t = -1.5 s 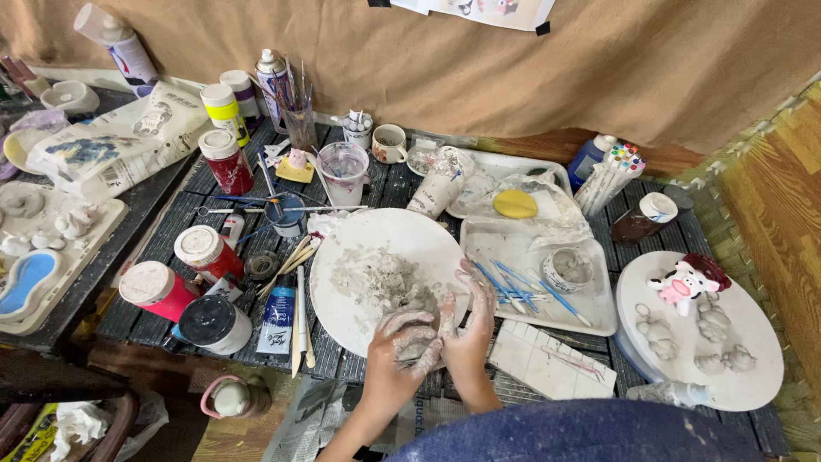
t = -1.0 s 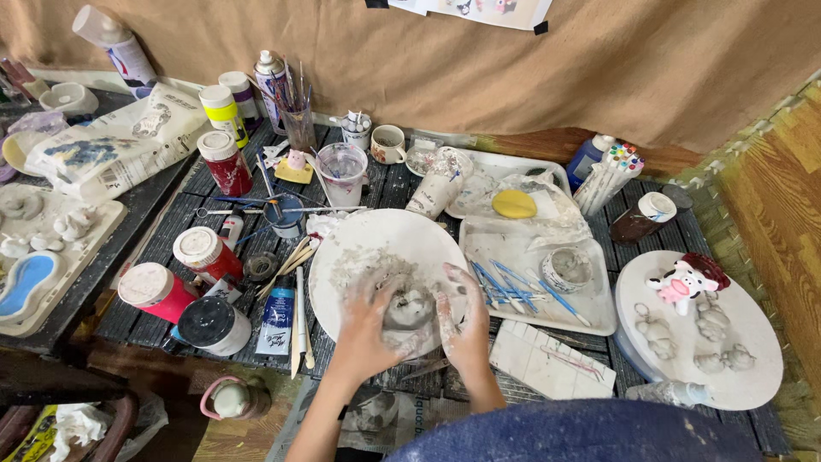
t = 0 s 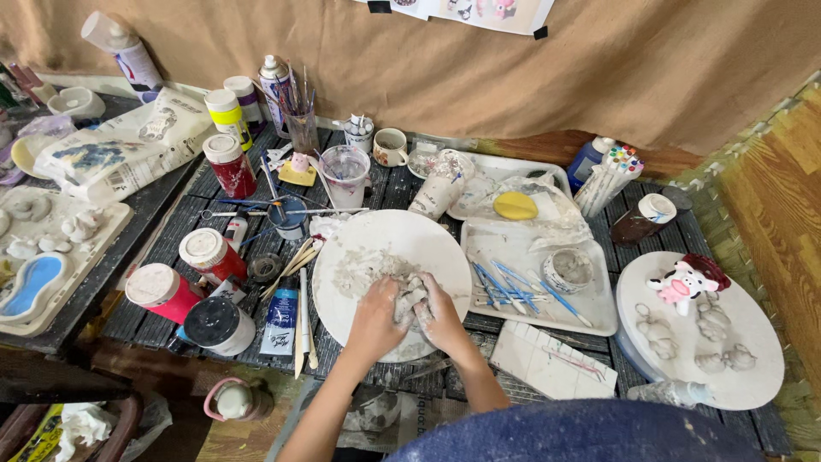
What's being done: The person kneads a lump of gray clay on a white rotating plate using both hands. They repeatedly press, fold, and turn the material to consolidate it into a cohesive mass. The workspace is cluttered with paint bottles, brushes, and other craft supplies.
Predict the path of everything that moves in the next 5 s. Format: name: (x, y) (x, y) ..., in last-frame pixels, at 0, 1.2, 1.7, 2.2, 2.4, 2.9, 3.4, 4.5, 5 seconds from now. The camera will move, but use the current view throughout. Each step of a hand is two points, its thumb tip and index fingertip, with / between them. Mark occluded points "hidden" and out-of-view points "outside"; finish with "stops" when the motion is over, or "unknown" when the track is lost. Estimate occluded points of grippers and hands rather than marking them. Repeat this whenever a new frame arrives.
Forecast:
lump of gray clay: (409, 299) (387, 300) (397, 301) (397, 301) (397, 301) (378, 296) (403, 251) (426, 251) (435, 268)
left hand: (410, 317)/(400, 280) (355, 310)/(349, 281) (286, 322)/(335, 271) (312, 304)/(379, 277) (312, 305)/(379, 280) (342, 305)/(339, 280) (355, 303)/(340, 277) (358, 307)/(346, 281) (351, 304)/(337, 280)
right hand: (415, 304)/(414, 273) (388, 312)/(387, 277) (422, 309)/(423, 285) (412, 338)/(411, 322) (415, 336)/(416, 323) (372, 335)/(386, 284) (384, 271)/(386, 238) (414, 234)/(415, 240) (455, 247)/(437, 242)

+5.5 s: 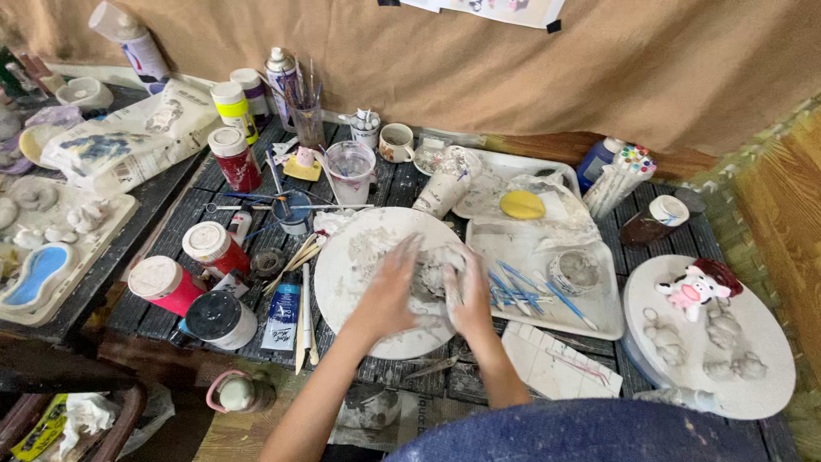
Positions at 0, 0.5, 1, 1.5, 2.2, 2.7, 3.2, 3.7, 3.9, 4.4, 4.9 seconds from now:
lump of gray clay: (434, 275) (444, 271) (428, 281) (380, 309) (372, 300) (392, 293) (367, 303) (372, 307) (378, 302) (399, 293) (399, 295)
left hand: (439, 318)/(417, 240) (447, 292)/(439, 249) (439, 311)/(418, 268) (352, 307)/(323, 277) (347, 315)/(333, 283) (353, 325)/(336, 290) (352, 332)/(335, 297) (353, 332)/(335, 300) (355, 331)/(341, 300) (397, 302)/(384, 273) (399, 287)/(381, 271)
right hand: (451, 268)/(458, 245) (450, 252)/(453, 248) (431, 269)/(432, 257) (377, 317)/(379, 278) (362, 286)/(369, 282) (381, 289)/(392, 253) (345, 308)/(362, 278) (357, 310)/(360, 295) (360, 310)/(374, 281) (436, 269)/(425, 252) (424, 270)/(415, 266)

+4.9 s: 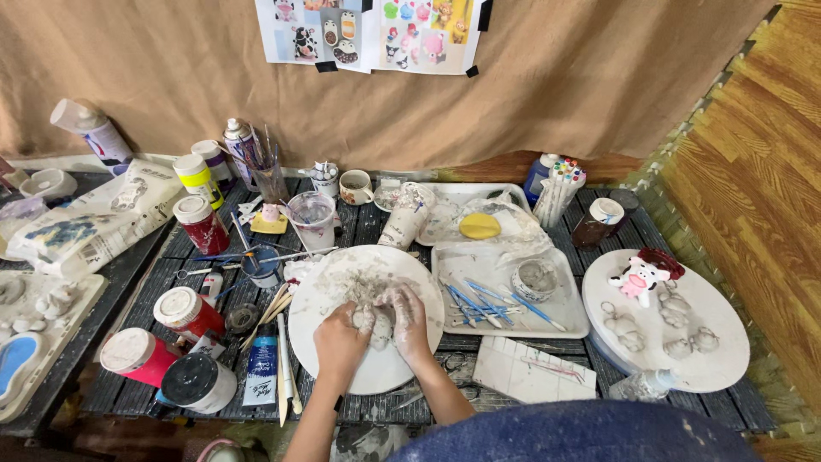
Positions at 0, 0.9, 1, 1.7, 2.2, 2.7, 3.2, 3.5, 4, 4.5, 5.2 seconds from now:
lump of gray clay: (375, 322) (353, 322) (353, 323) (371, 328) (372, 329) (372, 328) (371, 323) (333, 332) (339, 320) (351, 306) (399, 307)
white rotating plate: (367, 318) (367, 318) (367, 318) (367, 318) (367, 318) (367, 318) (367, 318) (355, 322) (347, 321) (351, 322) (355, 317)
left hand: (373, 314)/(355, 302) (358, 337)/(338, 308) (358, 335)/(339, 310) (356, 331)/(345, 310) (369, 320)/(354, 302) (364, 316)/(351, 309) (364, 324)/(345, 302) (310, 328)/(270, 304) (300, 329)/(277, 301) (307, 321)/(274, 303) (297, 317)/(283, 293)
right hand: (395, 295)/(387, 294) (344, 318)/(351, 307) (347, 318)/(351, 310) (371, 358)/(397, 310) (369, 352)/(388, 306) (377, 344)/(385, 309) (378, 329)/(391, 294) (330, 331)/(329, 310) (322, 319)/(333, 307) (342, 302)/(333, 282) (405, 273)/(406, 268)

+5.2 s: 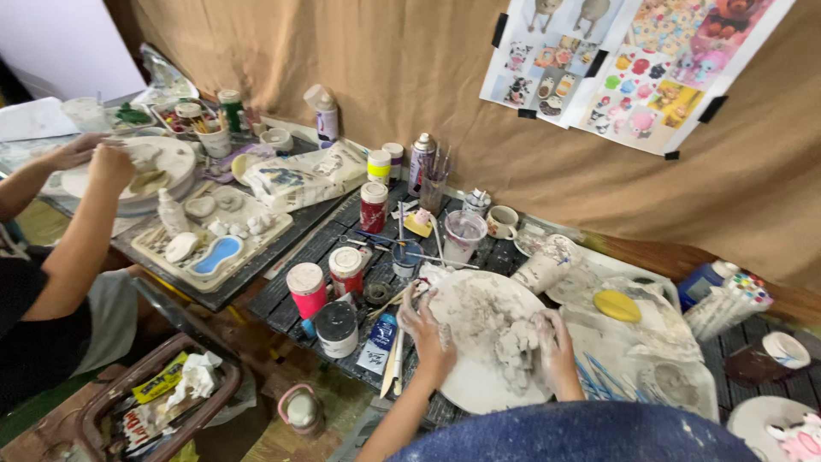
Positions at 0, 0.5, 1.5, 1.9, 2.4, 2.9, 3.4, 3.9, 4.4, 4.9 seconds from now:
lump of gray clay: (518, 349) (516, 355) (498, 331) (524, 349) (533, 351) (528, 352) (521, 337) (493, 334) (507, 331) (501, 326)
left hand: (444, 317)/(432, 291) (448, 319)/(441, 295) (454, 324)/(458, 306) (472, 327)/(465, 307) (555, 382)/(544, 345) (538, 355)/(528, 344) (514, 333)/(492, 285) (470, 324)/(468, 300) (498, 355)/(493, 325) (452, 320)/(453, 306)
right hand: (538, 320)/(537, 316) (518, 343)/(528, 320) (486, 322)/(490, 323) (535, 353)/(561, 326) (597, 351)/(606, 335) (566, 353)/(559, 345) (536, 341)/(544, 319) (493, 344)/(507, 314) (496, 307)/(508, 305) (483, 318)/(511, 294)

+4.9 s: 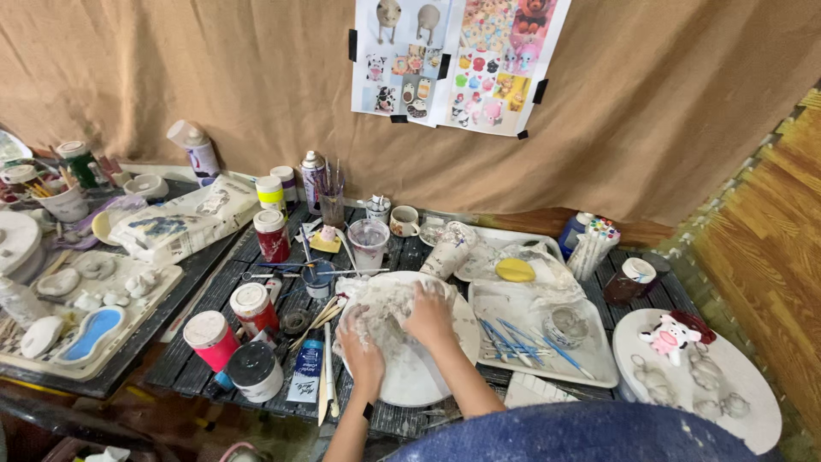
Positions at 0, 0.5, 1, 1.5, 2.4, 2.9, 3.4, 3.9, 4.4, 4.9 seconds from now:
lump of gray clay: (413, 314) (409, 334) (404, 327) (445, 357) (426, 372) (429, 370) (400, 377) (366, 301) (378, 308) (363, 308)
left hand: (366, 323)/(366, 309) (349, 327)/(361, 318) (372, 335)/(362, 322) (392, 347)/(378, 331) (443, 389)/(431, 351) (452, 373)/(416, 328) (419, 394)/(399, 334) (381, 322)/(366, 271) (387, 323)/(389, 280) (360, 322)/(356, 283)
right hand: (396, 312)/(416, 283) (396, 353)/(408, 303) (389, 320)/(400, 319) (439, 367)/(438, 362) (428, 350)/(423, 333) (444, 334)/(427, 323) (433, 339)/(431, 312) (431, 335)/(434, 319) (435, 337)/(432, 318) (454, 337)/(452, 322)

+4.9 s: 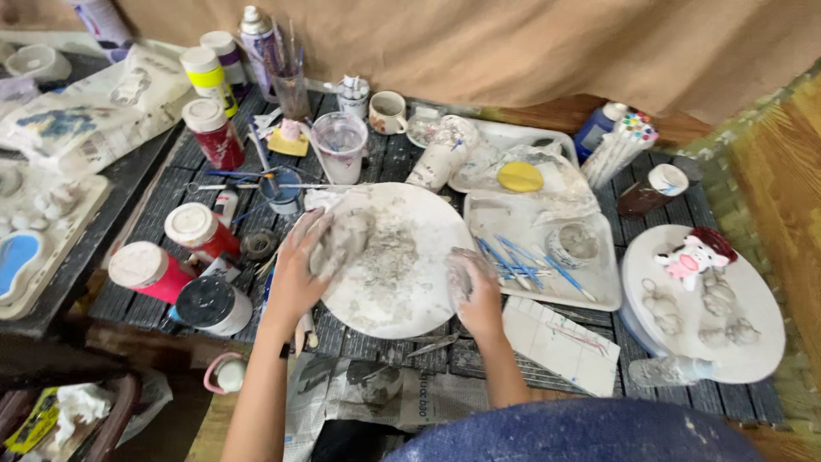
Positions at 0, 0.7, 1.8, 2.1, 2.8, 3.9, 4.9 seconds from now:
wooden sculpting tool: (313, 319) (313, 319) (302, 298) (301, 296) (444, 300) (425, 244) (424, 235)
left hand: (337, 264)/(329, 217) (299, 346)/(288, 310) (292, 340)/(281, 330) (287, 333)/(280, 344) (401, 332)/(397, 323) (403, 296)/(340, 251) (409, 303)/(338, 252)
right hand: (453, 275)/(451, 259) (459, 290)/(457, 274) (445, 302)/(443, 287) (441, 306)/(440, 288) (445, 304)/(423, 293) (435, 267)/(416, 243) (436, 257)/(424, 223)

